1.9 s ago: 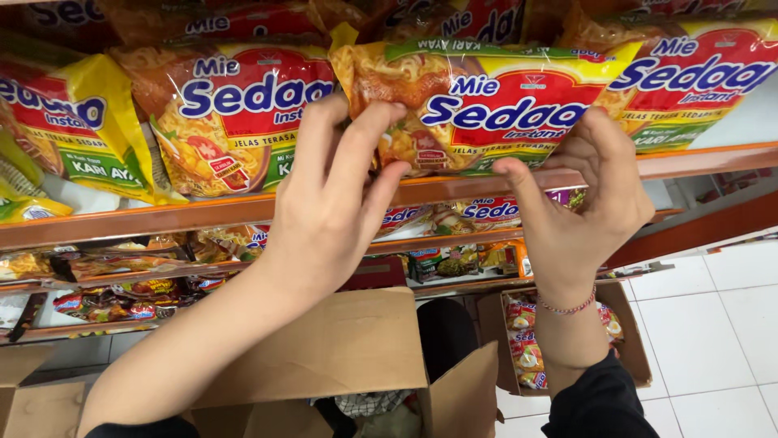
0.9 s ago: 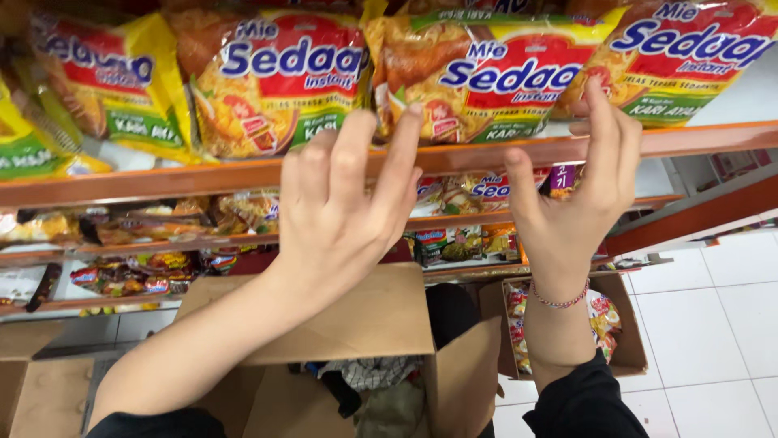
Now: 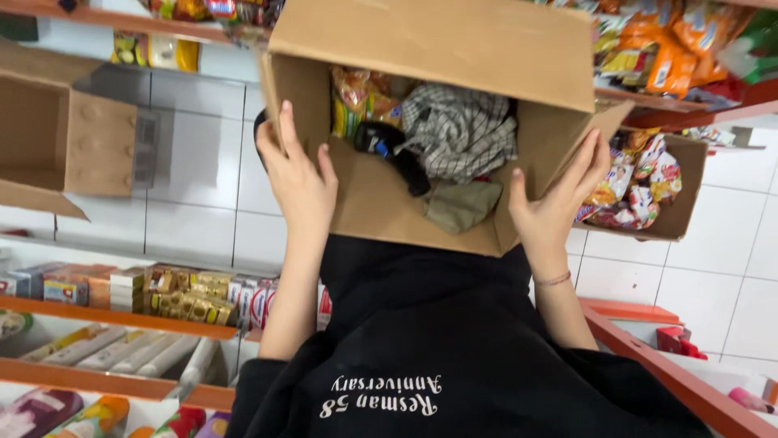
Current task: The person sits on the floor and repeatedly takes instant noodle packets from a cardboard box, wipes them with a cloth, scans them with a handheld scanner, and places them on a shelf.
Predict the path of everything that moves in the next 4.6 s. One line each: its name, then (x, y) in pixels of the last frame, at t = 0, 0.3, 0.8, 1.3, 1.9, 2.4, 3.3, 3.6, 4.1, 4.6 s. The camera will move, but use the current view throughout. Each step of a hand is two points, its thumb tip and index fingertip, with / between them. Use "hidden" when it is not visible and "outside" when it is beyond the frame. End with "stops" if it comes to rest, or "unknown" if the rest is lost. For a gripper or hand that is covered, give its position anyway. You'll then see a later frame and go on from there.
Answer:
yellow Mie Sedaap noodle packet: (356, 97) (356, 97) (356, 97) (344, 123) (359, 147) (532, 217) outside outside outside outside
large open cardboard box: (425, 134) (424, 150) (408, 157) (409, 165) (414, 131) stops
left hand: (319, 144)/(278, 103) (298, 159)/(273, 114) (319, 141)/(307, 113) (368, 124)/(370, 119) (401, 148)/(402, 137) (498, 166)/(509, 154) outside outside outside outside
right hand: (523, 171)/(597, 132) (542, 182)/(588, 138) (556, 156)/(585, 96) (542, 168)/(576, 108) (530, 162)/(568, 118) (601, 216)/(577, 166) outside outside outside outside

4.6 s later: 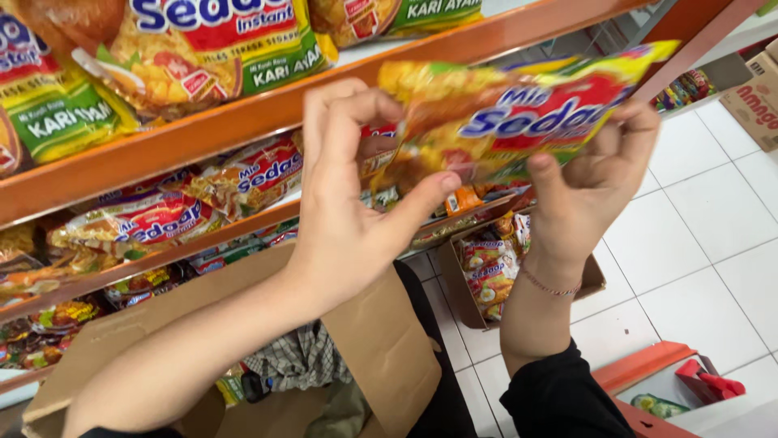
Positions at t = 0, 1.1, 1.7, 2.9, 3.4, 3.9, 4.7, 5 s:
yellow Mie Sedaap noodle packet: (511, 119) outside outside hidden hidden hidden hidden hidden
yellow Mie Sedaap noodle packet: (231, 384) (231, 384) (231, 384) (231, 384) (231, 384) (227, 358) (238, 351) (226, 417)
black and white checked cloth: (298, 359) (298, 359) (298, 359) (298, 359) (298, 359) (329, 325) (295, 359) outside
large open cardboard box: (261, 371) (261, 371) (261, 371) outside (251, 409) stops
left hand: (443, 177)/(397, 118) (418, 27)/outside (441, 35)/outside (195, 419)/(156, 410) (236, 423)/(231, 414) (246, 345)/(228, 320) (216, 348)/(218, 346) (208, 433)/(205, 425)
right hand: (534, 149)/(611, 115) (536, 2)/outside (502, 9)/outside (285, 343)/(276, 318) (247, 399)/(227, 380) (319, 342)/(298, 330) (287, 380)/(264, 321) (245, 422)/(231, 382)

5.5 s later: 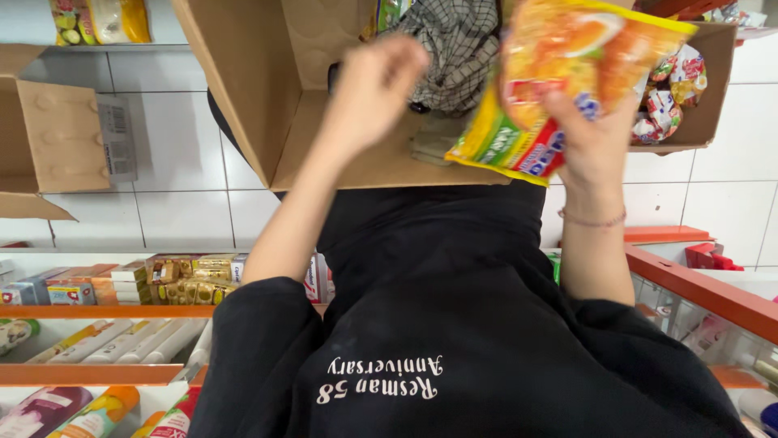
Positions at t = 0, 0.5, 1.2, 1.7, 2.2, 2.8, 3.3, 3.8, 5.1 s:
yellow Mie Sedaap noodle packet: (562, 91) (602, 125) (509, 122) (544, 98) (536, 106) (512, 98) (479, 120) (537, 85) (552, 80)
olive green cloth: (438, 144) (458, 124) (476, 88) (476, 153) (429, 197) (427, 139) (451, 43) (462, 143) (394, 133)
black and white checked cloth: (452, 55) (452, 55) (452, 55) (452, 55) (452, 55) (452, 55) (452, 55) (452, 55) (517, 109)
left hand: (425, 65)/(426, 65) (453, 122)/(447, 118) (510, 145)/(526, 75) (481, 199)/(520, 189) (465, 188)/(431, 90) (442, 186)/(466, 144) (444, 92)/(434, 25) (439, 178)/(478, 172) (537, 197)/(560, 110)
right hand: (544, 93)/(572, 47) (653, 118)/(634, 83) (543, 132)/(502, 97) (632, 103)/(581, 48) (650, 93)/(595, 39) (569, 88)/(524, 58) (515, 126)/(468, 98) (621, 80)/(567, 37) (584, 125)/(560, 72)

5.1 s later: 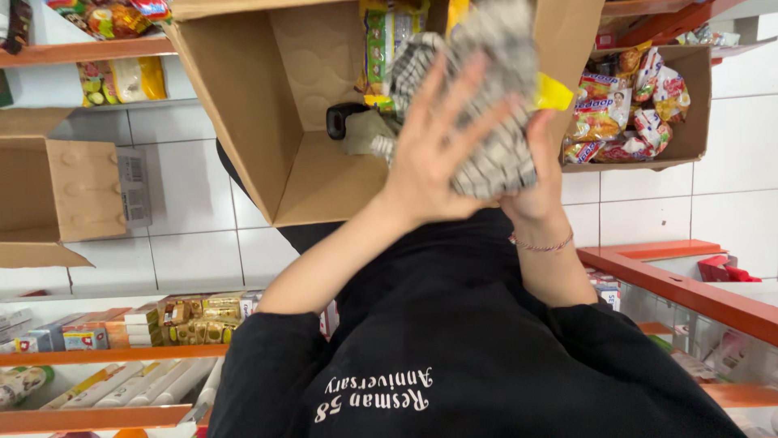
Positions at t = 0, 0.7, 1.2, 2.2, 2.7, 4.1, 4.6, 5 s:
yellow Mie Sedaap noodle packet: (511, 85) (471, 92) (475, 114) (514, 124) (583, 81) (486, 101) (484, 112) (489, 116)
black and white checked cloth: (474, 109) (435, 153) (376, 115) (437, 121) (462, 139) (401, 124) stops
black handheld barcode scanner: (343, 119) (343, 119) (343, 119) (343, 119) (343, 119) (356, 108) (342, 113) (318, 72)
left hand: (506, 191)/(509, 107) (460, 207)/(478, 165) (343, 93)/(380, 72) (470, 179)/(480, 110) (473, 173)/(517, 165) (370, 114)/(356, 95) (353, 123)/(334, 103) (324, 100)/(313, 51)
right hand: (545, 124)/(521, 80) (527, 104)/(480, 83) (502, 138)/(491, 86) (536, 145)/(496, 92) (649, 100)/(579, 47) (506, 120)/(543, 76) (504, 134)/(540, 87) (523, 139)/(542, 97)

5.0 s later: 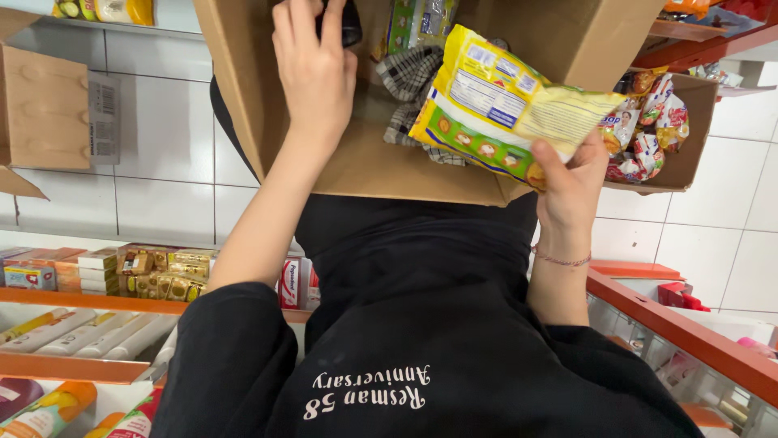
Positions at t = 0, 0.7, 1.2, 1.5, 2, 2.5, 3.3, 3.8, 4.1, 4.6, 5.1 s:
yellow Mie Sedaap noodle packet: (508, 112) (474, 187) (477, 178) (542, 90) (553, 86) (563, 81) (492, 100) (558, 22) outside outside hidden
black handheld barcode scanner: (340, 24) (424, 100) (386, 108) (360, 114) (459, 130) (394, 69) hidden hidden hidden (347, 79) (347, 79)
left hand: (337, 58)/outside (395, 127)/(372, 52) (406, 128)/(416, 106) (404, 172)/(388, 146) (474, 195)/(470, 127) (403, 114)/(395, 76) outside/(459, 37) (441, 36)/outside (496, 8)/outside unknown
right hand: (539, 143)/(565, 104) (528, 168)/(473, 115) (540, 186)/(503, 113) (574, 149)/(602, 100) (563, 148)/(587, 103) (569, 139)/(623, 105) (518, 161)/(516, 174) outside (589, 50)/outside outside unknown

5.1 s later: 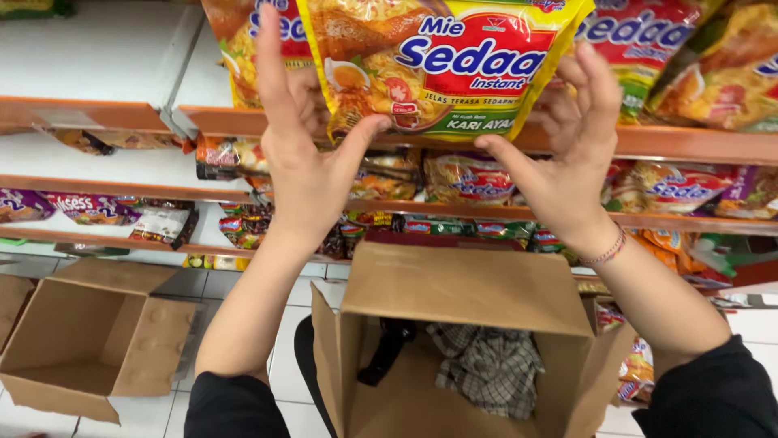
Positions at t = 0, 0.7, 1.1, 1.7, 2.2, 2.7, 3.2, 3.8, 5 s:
yellow Mie Sedaap noodle packet: (444, 63) (436, 21) (440, 26) (420, 62) hidden hidden hidden hidden hidden
yellow Mie Sedaap noodle packet: (457, 298) (457, 298) (457, 298) (457, 298) (457, 298) (457, 298) (457, 298) (466, 279) (547, 418)
large open cardboard box: (468, 353) (468, 353) (468, 353) (468, 353) (468, 353) (478, 356) (484, 367) (464, 358) (507, 419)
left hand: (386, 119)/(290, 45) (366, 84)/outside (364, 86)/outside (360, 222)/(344, 188) (365, 352)/(326, 327) (364, 365)/(344, 355) (363, 368)/(348, 343) (455, 286)/(437, 267) (538, 412)/(534, 385)
right hand: (483, 141)/(583, 56) (487, 92)/(514, 4) (484, 88)/(510, 16) (519, 165)/(556, 113) (592, 359)/(648, 322) (592, 373)/(633, 353) (613, 349)/(631, 321) (585, 324)/(590, 298) (545, 395)/(548, 364)

